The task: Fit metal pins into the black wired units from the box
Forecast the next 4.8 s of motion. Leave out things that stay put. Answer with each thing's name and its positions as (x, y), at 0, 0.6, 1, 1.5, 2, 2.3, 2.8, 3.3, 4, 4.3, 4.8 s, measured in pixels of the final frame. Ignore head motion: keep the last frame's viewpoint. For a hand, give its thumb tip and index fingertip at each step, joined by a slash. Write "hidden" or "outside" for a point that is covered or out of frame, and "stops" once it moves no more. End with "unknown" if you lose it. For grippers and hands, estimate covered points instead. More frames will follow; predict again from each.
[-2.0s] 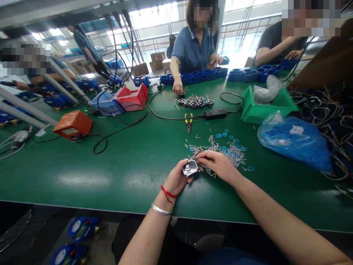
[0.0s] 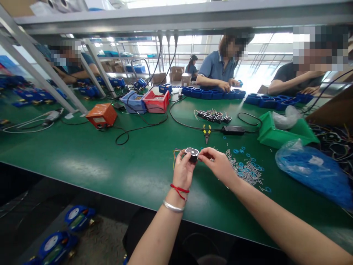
black wired unit with white rim: (191, 154) (191, 155) (189, 155) (198, 140) (216, 124) (224, 117) stops
black wired unit with white rim: hidden hidden hidden hidden hidden hidden hidden outside (212, 170) (214, 171) (216, 172)
left hand: (190, 154)/(187, 151) (191, 154)/(186, 152) (188, 154)/(183, 151) (193, 152)/(188, 147) (199, 154)/(200, 155) (204, 157)/(204, 157) (207, 164)/(209, 164) (209, 167)/(210, 165) (217, 170)/(214, 164) (220, 172)/(214, 162) (224, 177)/(219, 165)
right hand: (202, 156)/(200, 157) (199, 156)/(199, 158) (197, 161)/(194, 160) (199, 143)/(198, 135) unknown

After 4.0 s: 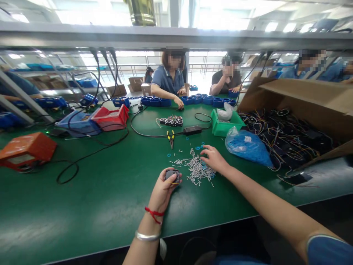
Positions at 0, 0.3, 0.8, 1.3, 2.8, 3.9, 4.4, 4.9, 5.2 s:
black wired unit with white rim: (172, 177) (175, 176) (176, 177) (176, 179) (173, 168) (180, 169) (179, 169) (176, 169) (175, 169)
left hand: (176, 175)/(174, 170) (179, 176)/(175, 168) (183, 179)/(179, 169) (179, 176)/(178, 170) (169, 169)/(173, 165) (177, 171)/(178, 166) stops
right hand: (201, 158)/(200, 157) (204, 157)/(204, 158) (182, 174)/(182, 176) (183, 175)/(176, 169) (192, 161)/(190, 161) (188, 167)/(186, 168) (187, 167)/(185, 168) (184, 171)/(183, 172) (185, 171)/(182, 172)

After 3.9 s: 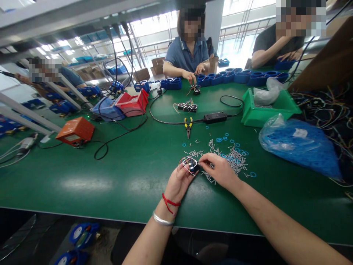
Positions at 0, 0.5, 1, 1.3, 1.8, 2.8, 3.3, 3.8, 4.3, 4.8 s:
black wired unit with white rim: (192, 165) (191, 164) (188, 164) (187, 164) (187, 164) (186, 164) (201, 178) (194, 175) (186, 170) (187, 175)
left hand: (188, 166)/(191, 160) (187, 165)/(190, 159) (188, 166)/(187, 160) (188, 167)/(184, 160) (188, 167)/(184, 159) (183, 165)/(184, 158) (195, 174)/(199, 166) (188, 171)/(193, 169) (187, 168)/(189, 163) (190, 175)/(189, 165)
right hand: (203, 163)/(200, 164) (202, 164)/(199, 164) (197, 167)/(196, 168) (198, 168)/(195, 168) (197, 169)/(195, 171) (194, 179)/(185, 176) (198, 167)/(194, 168) (197, 174)/(189, 174) (202, 172)/(190, 168) (202, 154)/(203, 156)

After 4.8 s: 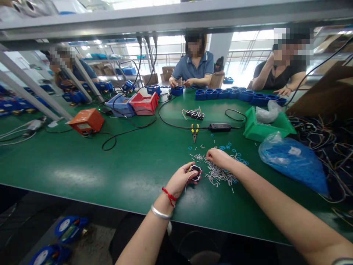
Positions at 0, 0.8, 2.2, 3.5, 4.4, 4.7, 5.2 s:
black wired unit with white rim: (195, 173) (195, 174) (200, 177) (205, 115) stops
left hand: (200, 172)/(197, 164) (198, 171)/(198, 169) (202, 178)/(202, 167) (182, 154)/(185, 155) (196, 164)/(196, 163) (198, 165)/(197, 163) (204, 167)/(205, 166)
right hand: (208, 157)/(208, 159) (206, 169)/(203, 170) (199, 169)/(198, 169) unknown

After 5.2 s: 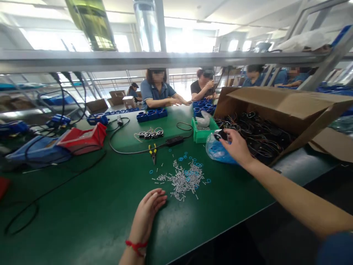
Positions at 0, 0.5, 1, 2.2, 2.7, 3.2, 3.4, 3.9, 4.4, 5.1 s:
black wired unit with white rim: (221, 135) (148, 199) (151, 197) (158, 205) (160, 202) (158, 203) (157, 205) (154, 206) (160, 196) (132, 195)
left hand: (159, 192)/(162, 190) (150, 194)/(149, 190) (154, 194)/(153, 187) (156, 197)/(162, 188) (161, 202)/(163, 190) (157, 200)/(162, 190) (158, 199)/(162, 189) (154, 198)/(159, 192) (162, 204)/(161, 189) (129, 195)/(131, 191)
right hand: (222, 141)/(222, 133) (173, 168)/(171, 166) (173, 167)/(173, 170) (155, 196)/(152, 197) (156, 196)/(152, 197) (158, 196)/(152, 193) (157, 197)/(151, 196) (160, 214)/(152, 191) (158, 196)/(158, 188) (153, 174)/(153, 175)

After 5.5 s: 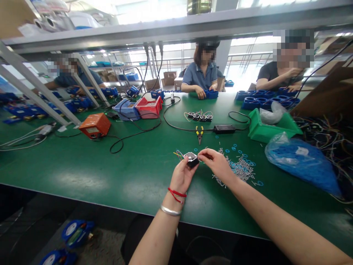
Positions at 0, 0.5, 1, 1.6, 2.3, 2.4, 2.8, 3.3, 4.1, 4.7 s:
black wired unit with white rim: (191, 160) (191, 160) (183, 158) (190, 158) (190, 161) (192, 162) (198, 166) (198, 167) (194, 167) (204, 172)
left hand: (187, 158)/(190, 155) (188, 158)/(191, 156) (181, 157)/(181, 156) (193, 158)/(191, 156) (190, 159)/(189, 157) (190, 160)/(190, 158) (197, 161)/(203, 161) (194, 161)/(203, 163) (192, 160)/(197, 159) (205, 166)/(209, 166)
right hand: (201, 157)/(199, 157) (201, 157)/(199, 159) (200, 161)/(200, 161) (196, 160)/(196, 162) (209, 161)/(209, 159) (210, 160)/(210, 160) (210, 157)/(208, 157) (207, 162)/(205, 163) (212, 173)/(213, 176) (212, 164)/(211, 166)

